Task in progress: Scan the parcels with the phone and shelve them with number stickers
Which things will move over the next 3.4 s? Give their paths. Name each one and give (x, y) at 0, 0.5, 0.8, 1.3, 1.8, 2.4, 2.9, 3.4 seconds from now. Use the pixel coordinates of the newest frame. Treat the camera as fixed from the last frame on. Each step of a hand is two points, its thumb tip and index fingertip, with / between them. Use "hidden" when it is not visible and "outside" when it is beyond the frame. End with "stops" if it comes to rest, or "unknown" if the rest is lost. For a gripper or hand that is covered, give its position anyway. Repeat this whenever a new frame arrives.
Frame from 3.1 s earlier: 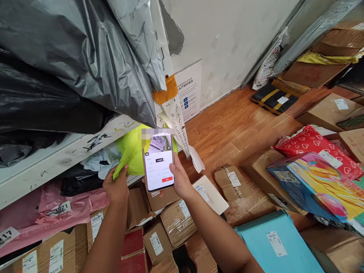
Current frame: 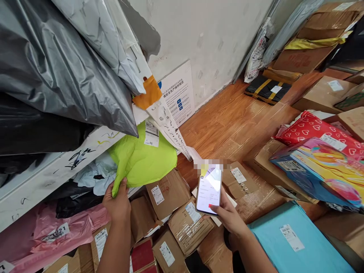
smartphone: (209, 189) (254, 201) (294, 219) hidden hidden hidden hidden hidden
lime green mailer bag: (143, 157) (145, 156) (148, 154) (152, 149) stops
left hand: (126, 179)/(121, 180) (144, 174)/(134, 169) unknown
right hand: (210, 206)/(213, 181) (266, 231)/(256, 191) (321, 257)/(291, 200) unknown

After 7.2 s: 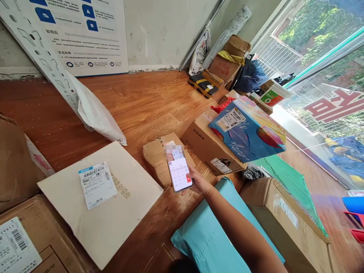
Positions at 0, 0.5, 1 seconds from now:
smartphone: (179, 168) (184, 176) (198, 178)
right hand: (186, 176)/(179, 162) (190, 194)/(185, 168) (202, 196)/(199, 170)

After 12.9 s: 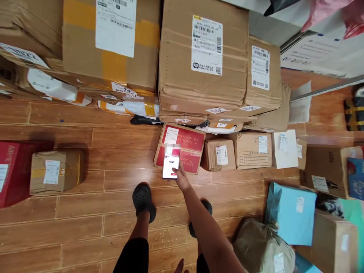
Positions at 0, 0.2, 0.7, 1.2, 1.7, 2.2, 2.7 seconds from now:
smartphone: (179, 166) (169, 156) (168, 152) (168, 151) (163, 171) hidden hidden
left hand: (156, 204)/(160, 202) (148, 195)/(150, 188) (146, 195)/(147, 187) (151, 196)/(155, 191) (175, 270)/(174, 260) unknown

